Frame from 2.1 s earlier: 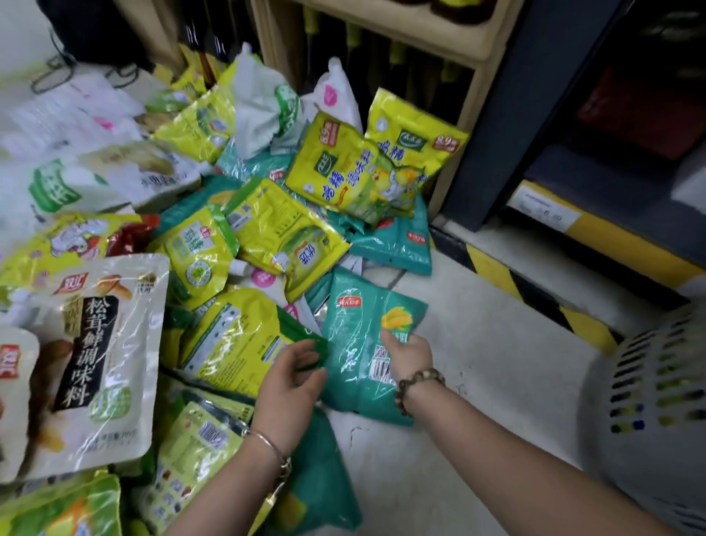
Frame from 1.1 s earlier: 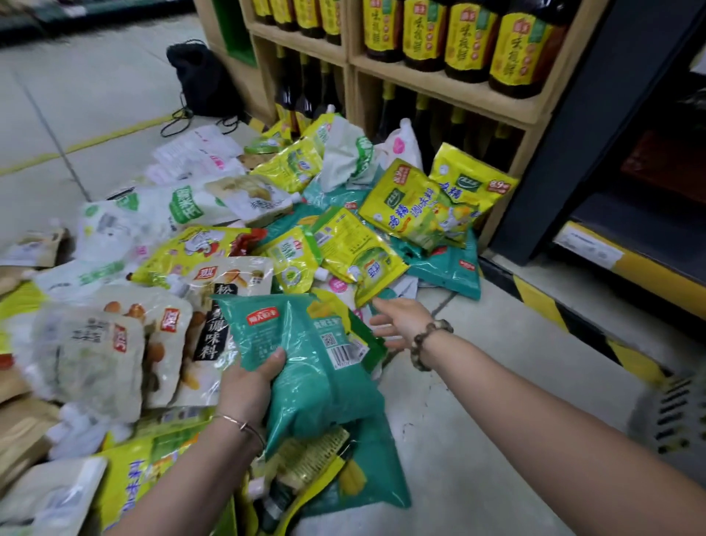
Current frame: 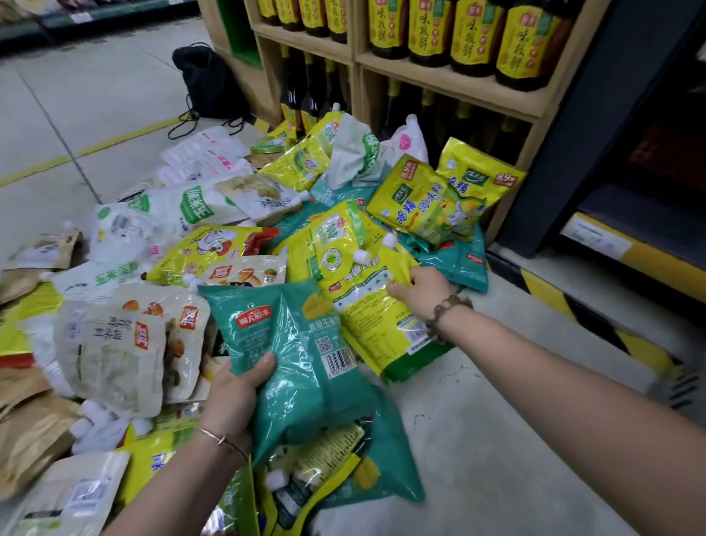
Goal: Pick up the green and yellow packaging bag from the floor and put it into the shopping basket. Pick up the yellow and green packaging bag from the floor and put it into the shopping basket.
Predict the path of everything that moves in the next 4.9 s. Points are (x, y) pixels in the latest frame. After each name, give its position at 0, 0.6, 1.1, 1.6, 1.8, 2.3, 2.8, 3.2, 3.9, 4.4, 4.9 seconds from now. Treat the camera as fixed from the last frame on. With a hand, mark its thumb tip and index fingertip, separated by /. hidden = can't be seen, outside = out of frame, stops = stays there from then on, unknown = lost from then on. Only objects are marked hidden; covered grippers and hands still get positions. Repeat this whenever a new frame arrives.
teal corn starch bag: (296, 362) (419, 253) outside hidden hidden outside outside outside outside hidden hidden
yellow spouted pouch with green bottom: (386, 309) (577, 212) outside hidden hidden outside outside outside outside hidden hidden
left hand: (278, 354)/(279, 347) (381, 248)/(385, 238) (606, 140)/(593, 98) outside outside outside outside outside outside outside (256, 392)/(253, 326)
right hand: (388, 288)/(409, 295) (569, 183)/(567, 199) outside unknown

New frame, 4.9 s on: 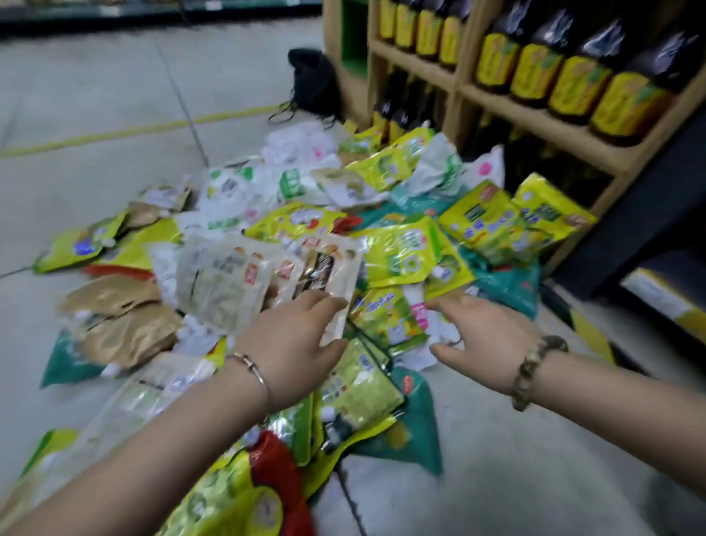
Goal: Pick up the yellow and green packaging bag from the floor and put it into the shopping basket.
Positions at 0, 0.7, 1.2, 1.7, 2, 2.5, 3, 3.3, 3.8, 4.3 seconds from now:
yellow seasoning bag with red top: (243, 492) outside (193, 487) (181, 493) (186, 496) (189, 488) (281, 383) (373, 315) outside hidden
yellow and green chicken essence bag: (289, 425) (289, 425) (271, 395) (270, 395) (280, 403) (334, 411) (414, 375) (547, 321) outside hidden
left hand: (354, 328)/(356, 283) (253, 481)/(229, 433) (190, 427)/(173, 415) (164, 485)/(114, 445) (168, 489)/(117, 470) (165, 465)/(126, 454) (255, 376)/(240, 367) (341, 298)/(319, 284) outside outside
right hand: (422, 334)/(414, 287) (306, 422)/(314, 407) (267, 373)/(263, 353) (247, 394)/(263, 351) (254, 395)/(269, 375) (319, 387)/(329, 370) (438, 366)/(441, 354) (599, 314)/(608, 298) outside unknown

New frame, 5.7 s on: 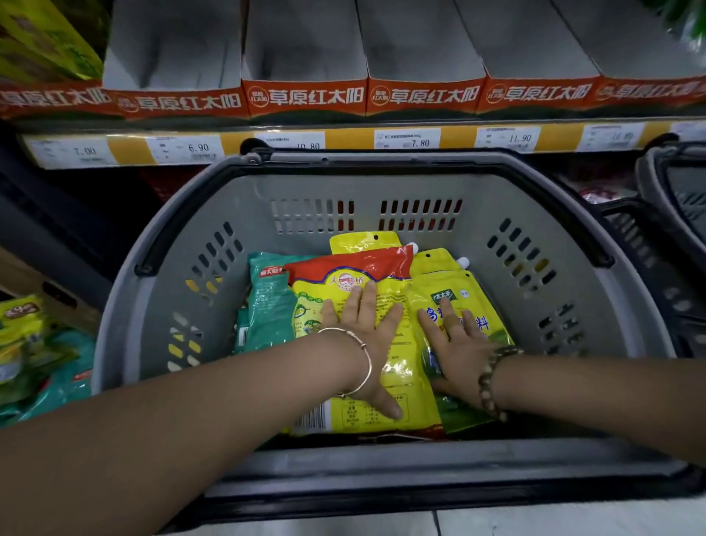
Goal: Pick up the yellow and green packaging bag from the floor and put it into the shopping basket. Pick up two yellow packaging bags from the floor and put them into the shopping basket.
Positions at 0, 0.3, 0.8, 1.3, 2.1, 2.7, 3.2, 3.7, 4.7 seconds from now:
yellow seasoning bag with red top: (355, 337) (358, 339) (370, 378) stops
left hand: (397, 410)/(399, 295) (398, 394)/(398, 296) (109, 370)/(63, 310) unknown
right hand: (418, 377)/(418, 303) (420, 327)/(419, 274) (124, 312)/(79, 230) unknown

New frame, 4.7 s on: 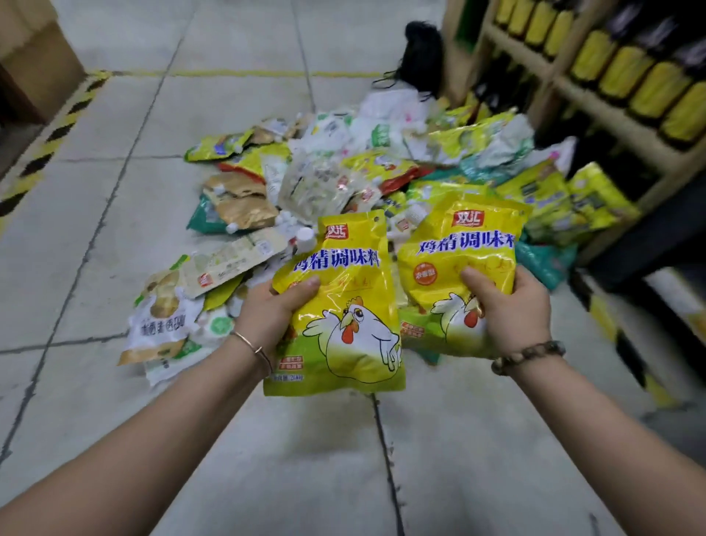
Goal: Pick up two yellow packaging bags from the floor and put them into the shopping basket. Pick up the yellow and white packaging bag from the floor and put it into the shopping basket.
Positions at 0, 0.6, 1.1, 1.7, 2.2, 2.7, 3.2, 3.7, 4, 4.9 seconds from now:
yellow spouted pouch with white hen picture: (340, 304) outside outside outside outside outside hidden hidden hidden hidden
yellow spouted pouch with white hen picture: (458, 271) hidden outside outside outside outside hidden hidden hidden hidden
left hand: (318, 279)/(315, 285) outside outside outside outside outside (493, 205)/(497, 193) (437, 260)/(429, 252) (410, 250)/(401, 241) (352, 278)/(345, 262)
right hand: (463, 267)/(473, 268) outside outside outside outside outside (665, 195)/(682, 162) (481, 258)/(490, 243) (449, 267)/(464, 249) (452, 235)/(463, 240)

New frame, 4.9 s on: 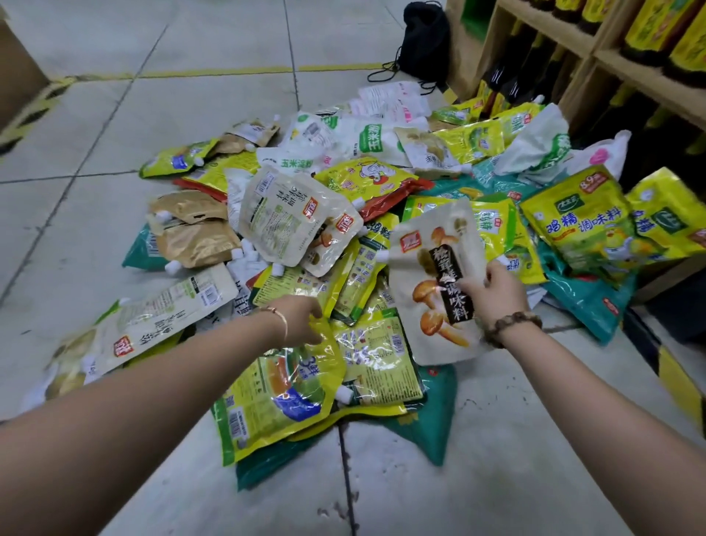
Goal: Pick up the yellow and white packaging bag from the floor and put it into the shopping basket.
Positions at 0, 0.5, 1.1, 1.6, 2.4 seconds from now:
white mushroom seasoning pouch: (439, 282) (444, 310) (471, 347) (564, 357) outside
yellow-green spouted pouch with blue and orange label: (281, 392) (280, 385) (337, 357) (418, 319) (684, 264)
left hand: (321, 341)/(315, 314) (291, 385)/(265, 342) (331, 328)/(319, 316) (405, 297)/(395, 289) (645, 226)/(571, 213)
right hand: (458, 277)/(475, 284) (460, 304)/(470, 302) (492, 343)/(497, 334) (600, 366)/(611, 351) outside

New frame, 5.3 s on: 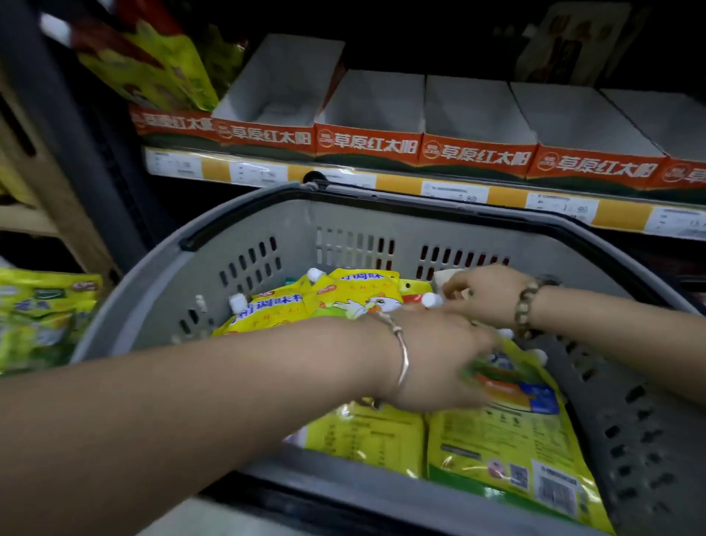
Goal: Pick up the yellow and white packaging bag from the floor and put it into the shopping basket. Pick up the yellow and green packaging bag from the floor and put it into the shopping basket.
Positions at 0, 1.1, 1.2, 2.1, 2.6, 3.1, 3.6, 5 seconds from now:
left hand: (482, 387)/(497, 331) outside outside outside outside unknown
right hand: (429, 302)/(448, 297) outside outside outside outside outside outside outside

